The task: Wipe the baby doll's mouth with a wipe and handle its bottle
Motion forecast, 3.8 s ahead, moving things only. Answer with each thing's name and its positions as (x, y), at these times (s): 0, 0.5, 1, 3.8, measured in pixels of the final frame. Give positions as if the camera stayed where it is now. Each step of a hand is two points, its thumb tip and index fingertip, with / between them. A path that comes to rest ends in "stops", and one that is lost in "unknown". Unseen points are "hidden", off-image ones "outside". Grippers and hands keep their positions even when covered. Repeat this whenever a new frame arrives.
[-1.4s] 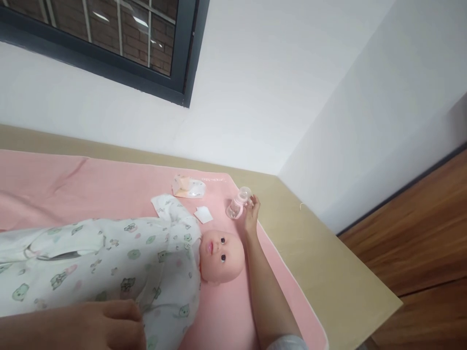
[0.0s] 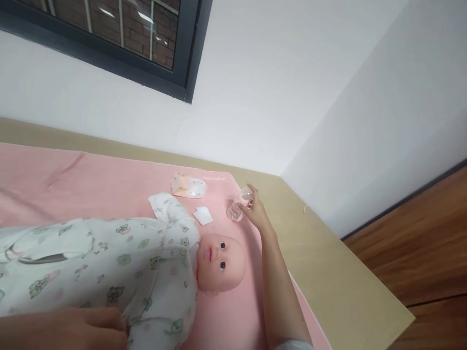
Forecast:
baby bottle with pink collar and handles: (237, 208) (238, 208) (231, 193) (101, 199)
clear plastic bottle cap: (247, 193) (248, 194) (254, 180) (241, 208)
right hand: (239, 205)/(247, 186) (240, 204)/(249, 186) (239, 193)/(257, 166) (237, 205)/(237, 202)

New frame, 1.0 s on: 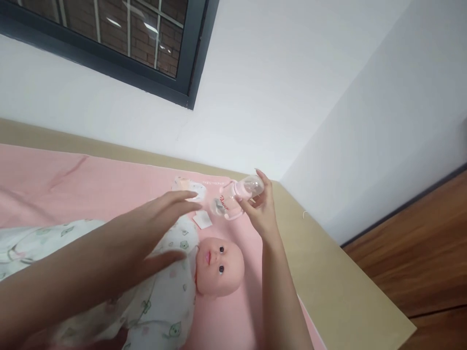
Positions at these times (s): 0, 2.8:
baby bottle with pink collar and handles: (231, 197) (104, 201)
clear plastic bottle cap: (252, 185) (240, 212)
left hand: (182, 246)/(194, 208) (119, 168)/(102, 162)
right hand: (238, 198)/(256, 171) (236, 210)/(236, 207)

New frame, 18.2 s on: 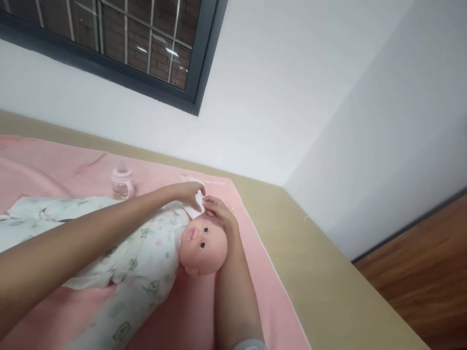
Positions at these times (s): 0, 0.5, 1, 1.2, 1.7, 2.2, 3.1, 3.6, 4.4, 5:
folded white wipe: (190, 214) (183, 216) (183, 231) (183, 232) (183, 227) (187, 226) (193, 233) (194, 226) (185, 237) (187, 227)

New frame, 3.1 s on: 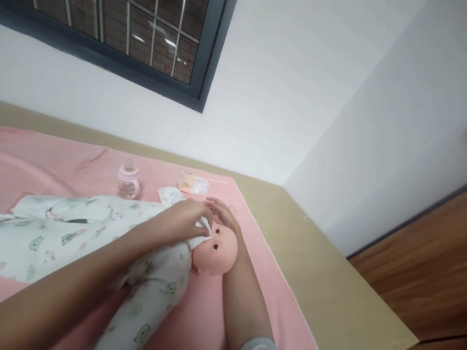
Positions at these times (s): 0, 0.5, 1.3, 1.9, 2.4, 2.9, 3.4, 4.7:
folded white wipe: (201, 232) (201, 225) (192, 237) (193, 227) (197, 224) (200, 230) (197, 216) (207, 206)
left hand: (205, 232)/(208, 235) (203, 223)/(207, 226) (195, 236)/(200, 239) (195, 224)/(197, 229) (197, 221)/(200, 224) (202, 229)/(205, 232) (202, 213)/(206, 211) (133, 155)/(119, 138)
right hand: (209, 203)/(208, 199) (210, 203)/(208, 199) (209, 203)/(208, 199) (210, 203)/(208, 199) (209, 203)/(208, 199) (209, 203)/(208, 200) (212, 202)/(209, 201) (216, 205)/(215, 207)

